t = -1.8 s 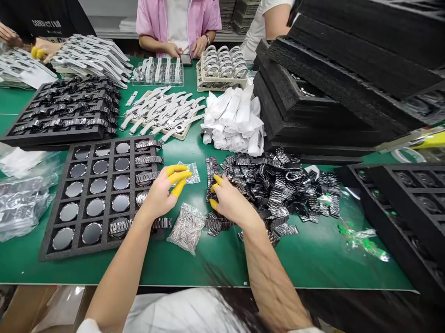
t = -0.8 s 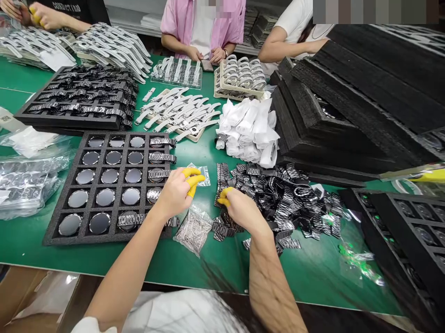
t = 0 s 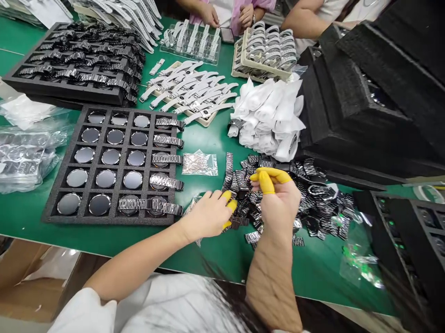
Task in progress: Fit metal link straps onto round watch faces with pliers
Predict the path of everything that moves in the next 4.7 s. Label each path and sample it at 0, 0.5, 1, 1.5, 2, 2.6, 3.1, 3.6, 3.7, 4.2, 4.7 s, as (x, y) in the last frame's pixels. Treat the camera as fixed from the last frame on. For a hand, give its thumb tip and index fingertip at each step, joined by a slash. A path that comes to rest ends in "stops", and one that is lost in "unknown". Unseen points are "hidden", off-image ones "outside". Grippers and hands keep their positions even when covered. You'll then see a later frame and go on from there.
black metal link strap: (236, 211) (236, 200) (205, 175) (203, 173) (204, 191) (202, 173) (203, 176) (203, 177) (203, 178) (215, 190) (217, 190)
left hand: (232, 220)/(229, 208) (224, 201)/(230, 194) (221, 187)/(221, 169) (215, 187)/(216, 162) (216, 186)/(210, 180) (212, 160)/(213, 169) (214, 164)/(217, 170) (214, 165)/(217, 170) (214, 166)/(217, 172) (225, 175)/(222, 188) (232, 181)/(226, 184)
right hand: (257, 171)/(254, 171) (244, 184)/(244, 176) (218, 205)/(212, 202) unknown

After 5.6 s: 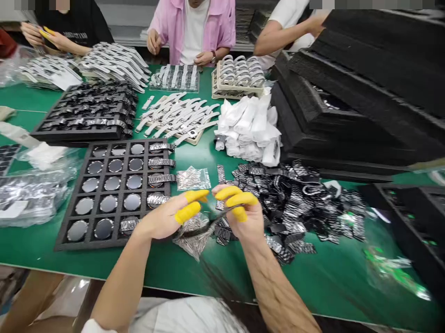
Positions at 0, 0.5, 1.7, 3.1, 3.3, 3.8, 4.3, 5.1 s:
black metal link strap: (204, 227) (236, 211) (203, 228) (206, 232) (207, 232) (206, 222) (217, 201) (168, 185)
round black watch face: (133, 203) (132, 199) (192, 201) (194, 203) (193, 202) (190, 200) (199, 205) (160, 188)
left hand: (195, 201)/(205, 203) (131, 206)/(131, 205) (185, 205)/(202, 195) (196, 207)/(205, 196) (196, 208)/(206, 196) (194, 203)/(194, 193) (203, 212)/(201, 201) (175, 190)/(173, 176)
right hand: (232, 209)/(227, 207) (249, 193)/(238, 197) (194, 207)/(191, 215) (197, 200)/(197, 210) (198, 201)/(198, 210) (204, 200)/(196, 205) (207, 199)/(206, 196) (209, 202)/(209, 207)

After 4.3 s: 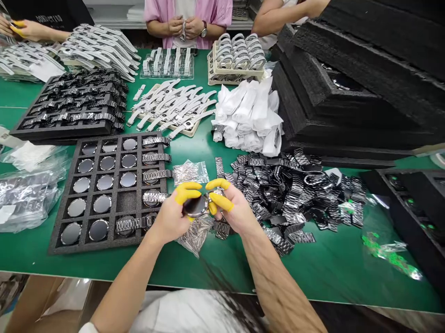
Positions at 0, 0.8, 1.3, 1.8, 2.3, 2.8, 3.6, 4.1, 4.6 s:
black metal link strap: (215, 197) (147, 188) (186, 194) (191, 196) (188, 208) (183, 211) (191, 208) (201, 208) (236, 197)
round black watch face: (195, 204) (156, 187) (185, 202) (187, 205) (183, 211) (184, 202) (187, 200) (190, 202) (180, 196)
left hand: (201, 209)/(198, 198) (171, 188)/(168, 173) (182, 203)/(191, 185) (185, 208)/(198, 188) (204, 215)/(203, 201) (177, 207)/(199, 191) (188, 206)/(201, 189) (193, 206)/(202, 193) (180, 188)/(171, 168)
right hand: (205, 196)/(204, 192) (207, 197)/(207, 202) (199, 194)/(204, 189) (206, 191)/(206, 191) (201, 202)/(201, 194) (191, 209)/(186, 215) (195, 199)/(195, 209) (195, 202)/(194, 210) (196, 198)/(197, 197)

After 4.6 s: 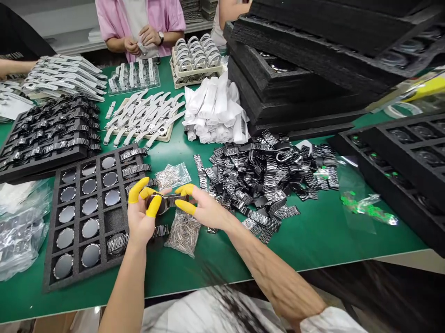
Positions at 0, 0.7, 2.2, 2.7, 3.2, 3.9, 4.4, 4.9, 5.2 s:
black metal link strap: (173, 201) (143, 214) (118, 215) stops
round black watch face: (159, 204) (114, 218) stops
black metal link strap: hidden hidden (210, 175) (207, 173) (174, 197) (154, 203) (180, 200) (186, 205) (181, 218)
left hand: (158, 197)/(147, 180) (130, 211)/(131, 201) (109, 228)/(112, 216) (190, 209)/(187, 184) (170, 208)/(180, 205) (162, 199)/(166, 195) (184, 197)/(189, 188) (186, 200)/(197, 192) (168, 196)/(205, 210)
right hand: (176, 203)/(179, 201) (206, 181)/(210, 174) (213, 178)/(215, 180) (212, 181)/(205, 179) (186, 204)/(182, 198) (186, 199)/(192, 201) (189, 190)/(193, 189) (189, 186)/(198, 189) (191, 215)/(189, 201)

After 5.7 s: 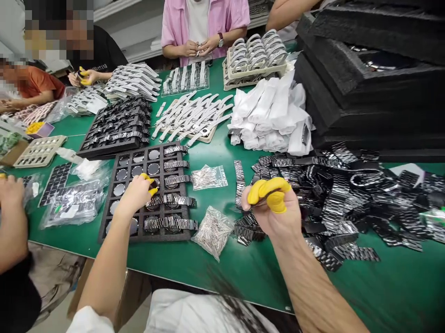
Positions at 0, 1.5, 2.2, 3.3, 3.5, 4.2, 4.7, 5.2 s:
black metal link strap: (256, 205) (218, 224) (218, 230) (187, 202) (187, 198) (211, 196) (212, 199) (202, 214)
round black watch face: (152, 185) (202, 199) (202, 202) (179, 189) (170, 189) (200, 204) (198, 209) (186, 195)
left hand: (153, 188)/(153, 185) (193, 207)/(215, 190) (209, 208)/(216, 197) (194, 190)/(195, 185) (184, 186)/(189, 185) (197, 210)/(209, 189) (204, 212)/(213, 192) (199, 199)/(204, 189)
right hand: (275, 194)/(262, 195) (205, 204)/(209, 214) (207, 200)/(211, 211) (213, 209)/(217, 209) (218, 224)/(222, 222) (214, 204)/(218, 206) (211, 205)/(220, 207) (225, 200)/(223, 203)

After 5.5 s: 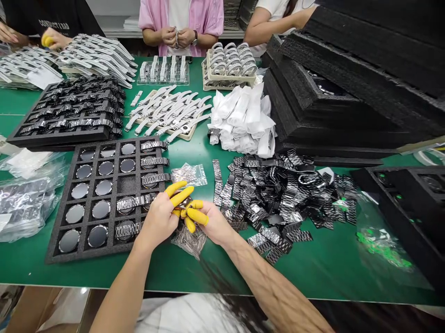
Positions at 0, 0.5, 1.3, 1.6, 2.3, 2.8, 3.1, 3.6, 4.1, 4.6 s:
black metal link strap: (184, 209) (186, 212) (190, 215) (190, 214) (190, 220) (189, 214) (182, 185) (155, 175) stops
round black watch face: (181, 199) (185, 203) (186, 207) (186, 206) (186, 207) (177, 211) (183, 191) (138, 176) (126, 178) (126, 178)
left hand: (175, 207)/(192, 189) (172, 209)/(196, 192) (191, 210)/(201, 196) (190, 209)/(200, 196) (179, 201)/(190, 189) (179, 217)/(179, 204) (171, 194)/(176, 170) (141, 166)/(133, 154) (129, 174)/(125, 165) (127, 182)/(129, 173)
right hand: (190, 210)/(188, 217) (190, 207)/(189, 215) (191, 203)/(191, 210) (194, 202)/(194, 212) (199, 201)/(193, 206) (195, 210)/(189, 219) (204, 199)/(199, 197) (217, 182)/(221, 174) (218, 183)/(223, 178) (221, 184)/(221, 179)

